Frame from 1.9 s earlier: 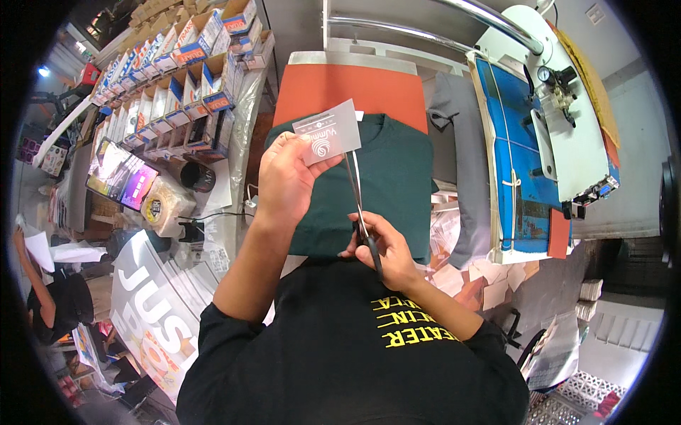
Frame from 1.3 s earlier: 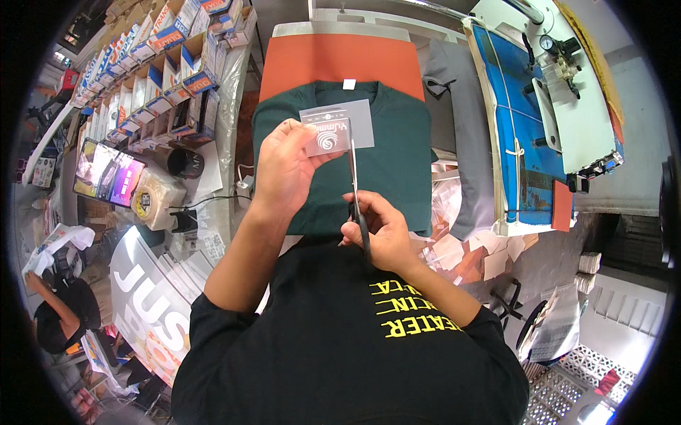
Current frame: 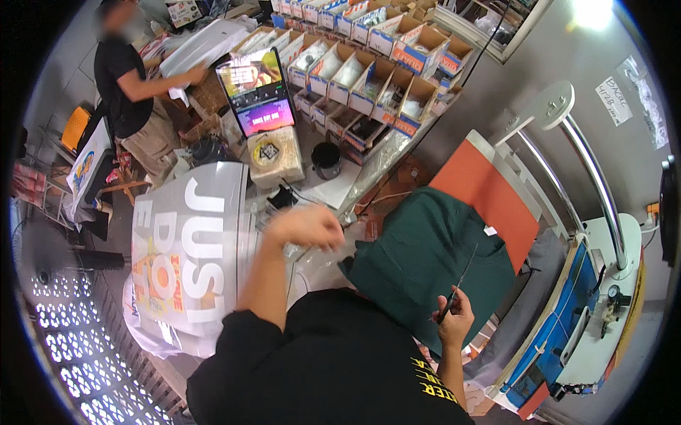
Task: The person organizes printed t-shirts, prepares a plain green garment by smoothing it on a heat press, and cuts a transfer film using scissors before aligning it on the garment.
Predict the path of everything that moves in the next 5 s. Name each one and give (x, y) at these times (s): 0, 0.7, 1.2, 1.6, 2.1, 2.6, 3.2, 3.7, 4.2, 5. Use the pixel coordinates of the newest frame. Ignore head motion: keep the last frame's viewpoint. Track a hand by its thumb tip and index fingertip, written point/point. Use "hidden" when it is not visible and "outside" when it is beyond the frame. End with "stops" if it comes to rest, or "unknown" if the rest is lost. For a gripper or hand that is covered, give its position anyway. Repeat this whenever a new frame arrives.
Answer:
small translucent logo transfer label: hidden hidden hidden hidden hidden (360, 31) (443, 258) (417, 252) (394, 243) hidden
black-handled scissors: (455, 289) (463, 309) (460, 296) (457, 300) (448, 302) (449, 269) (477, 287) (408, 309) (392, 298) (421, 290)
left hand: (337, 242)/(333, 240) (327, 35)/(314, 44) (291, 50)/(289, 43) (297, 35)/(294, 42) (306, 52)/(299, 53) (357, 48)/(368, 51) (430, 255)/(432, 252) (405, 249)/(411, 242) (383, 242)/(388, 235) (310, 286)/(312, 288)
right hand: (439, 298)/(450, 289) (447, 309)/(461, 305) (444, 298)/(459, 291) (441, 303)/(457, 297) (433, 308)/(449, 300) (428, 279)/(443, 270) (449, 302)/(464, 279) (391, 328)/(399, 302) (373, 317)/(381, 296) (407, 299)/(416, 288)

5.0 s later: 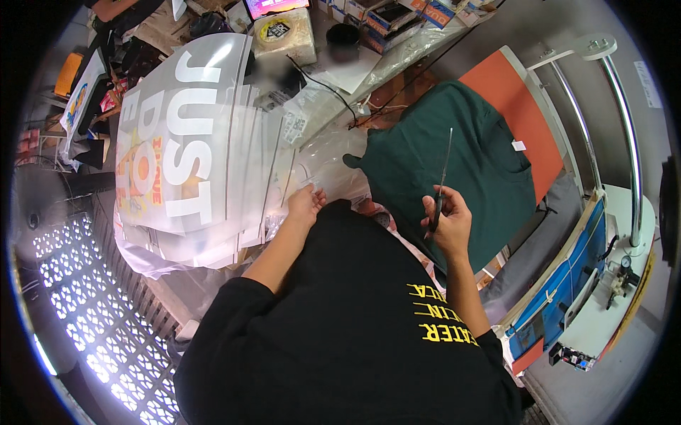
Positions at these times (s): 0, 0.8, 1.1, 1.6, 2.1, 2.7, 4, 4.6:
black-handled scissors: (441, 191) (453, 181) (458, 183) (458, 192) (456, 192) (457, 193) (457, 188) (455, 172)
left hand: (312, 182)/(314, 185) (353, 155)/(346, 158) outside outside outside outside outside unknown
right hand: (424, 198)/(433, 190) (439, 189)/(446, 186) (443, 188)/(448, 187) (444, 195)/(449, 196) (443, 192)/(447, 195) (444, 192)/(448, 195) (443, 189)/(449, 190) (435, 187)/(445, 171)

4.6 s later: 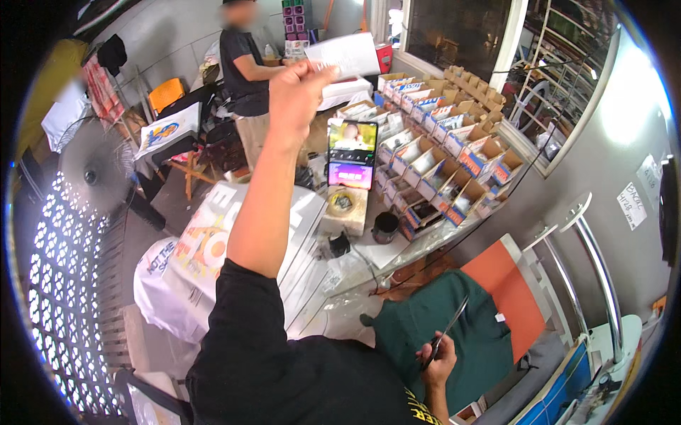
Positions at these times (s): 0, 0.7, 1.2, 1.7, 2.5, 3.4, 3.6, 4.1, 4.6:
small translucent logo transfer label: (344, 56) (390, 273) (383, 281) (353, 285) (449, 351) (489, 326) stops
black-handled scissors: (443, 336) (398, 339) (393, 335) (373, 329) hidden hidden hidden hidden hidden
left hand: (338, 73)/(335, 75) (381, 281)/(388, 268) (376, 287)/(382, 272) (353, 292)/(358, 279) (433, 364)/(437, 358) (470, 322)/(473, 319) (467, 324)/(473, 320) (468, 324)/(480, 323) (468, 323)/(479, 323)
right hand: (425, 344)/(436, 335) (375, 354)/(385, 332) (373, 350)/(382, 332) (360, 344)/(368, 329) unknown

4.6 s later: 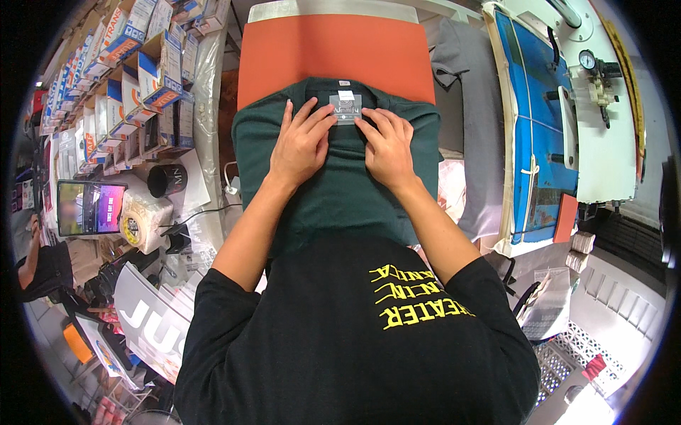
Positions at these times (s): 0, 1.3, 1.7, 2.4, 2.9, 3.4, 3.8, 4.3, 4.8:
blue and white heat press head: (555, 130) (555, 130) (554, 140) (446, 153) (382, 137) (358, 130) stops
gray spaghetti print t-shirt: (470, 125) (470, 125) (470, 125) (470, 125) (470, 125) (517, 145) (558, 243) outside outside
left hand: (323, 133)/(333, 118) (224, 174)/(225, 167) (235, 230)/(235, 225) (244, 263)/(244, 258) (285, 252)/(284, 247) (438, 219)/(438, 214) (476, 340)/(482, 307) outside (506, 414)/(500, 418)
right hand: (370, 139)/(359, 121) (590, 208)/(591, 211) (579, 189)/(580, 196) (482, 212)/(572, 204) (405, 230)/(496, 202) (544, 218)/(531, 210) (615, 219)/(615, 200) unknown

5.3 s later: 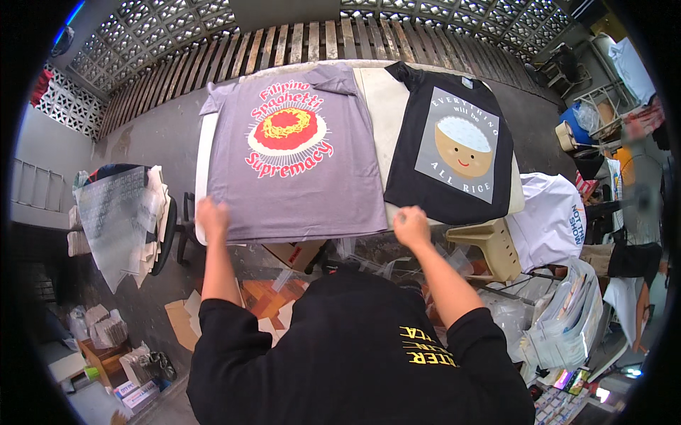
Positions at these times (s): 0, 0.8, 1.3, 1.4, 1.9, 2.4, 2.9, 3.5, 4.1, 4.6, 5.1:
gray spaghetti print t-shirt: (291, 154) (318, 138) (318, 138) (318, 138) (318, 138) (318, 138) (318, 138) (318, 138) (318, 138) (318, 138) hidden
black rice bowl print t-shirt: (455, 147) (455, 147) (455, 147) (455, 147) (455, 147) (455, 147) (455, 147) (455, 147) (455, 147) (464, 154) (528, 262)
large translucent transfer film: (461, 143) (473, 145) (464, 141) (470, 144) (569, 233) (490, 342) (494, 354) (496, 343) hidden hidden hidden
left hand: (229, 203)/(219, 195) (397, 198)/(395, 182) (427, 206)/(427, 185) (427, 206)/(427, 185) (471, 163)/(476, 145) (469, 157)/(475, 140) (498, 285)/(502, 287) (479, 312)/(477, 313) (464, 147)/(469, 146) (436, 88)/(427, 77) (541, 262)/(540, 257)
right hand: (398, 218)/(403, 213) (433, 180)/(430, 173) (472, 157)/(472, 152) (505, 155)/(506, 152) (566, 290)/(568, 290) (425, 363)/(428, 363) (450, 361)/(450, 364) (481, 342)/(481, 342) (457, 367)/(452, 370) (436, 347)/(431, 350) (484, 330)/(495, 327)

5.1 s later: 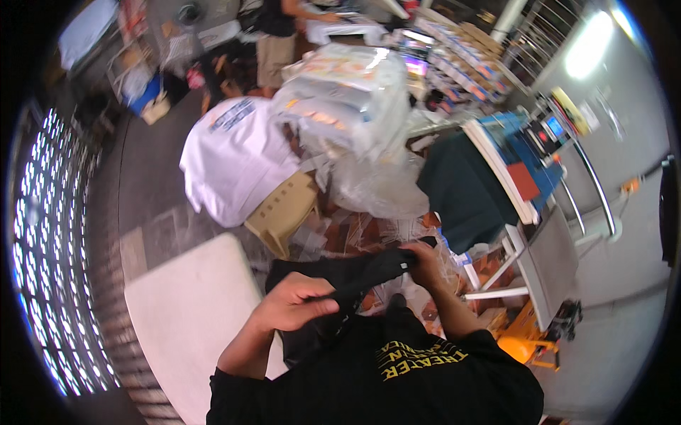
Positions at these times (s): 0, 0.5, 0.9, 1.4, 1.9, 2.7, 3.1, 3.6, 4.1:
blue and white heat press head: (521, 154) (521, 154) (521, 154) (521, 154) (521, 154) (521, 154) (521, 154) (535, 157) (549, 186)
black rice bowl print t-shirt: (335, 292) (520, 280) (587, 259) (537, 266) (551, 258) (568, 251) (565, 255) (579, 248) (579, 248)
left hand: (340, 303)/(332, 300) (482, 237)/(484, 234) (571, 174)/(569, 170) (546, 191)/(544, 189) (556, 229)/(560, 222) (514, 250)/(503, 251) (542, 248)/(540, 240) (533, 151)/(521, 142) (559, 216)/(560, 205)
right hand: (406, 259)/(402, 249) (530, 323)/(531, 317) (612, 289)/(611, 289) (576, 270)/(574, 270) (565, 248)/(569, 248) (543, 327)/(536, 334) (545, 319)/(552, 324) (535, 310)/(542, 310) (576, 233)/(582, 228)

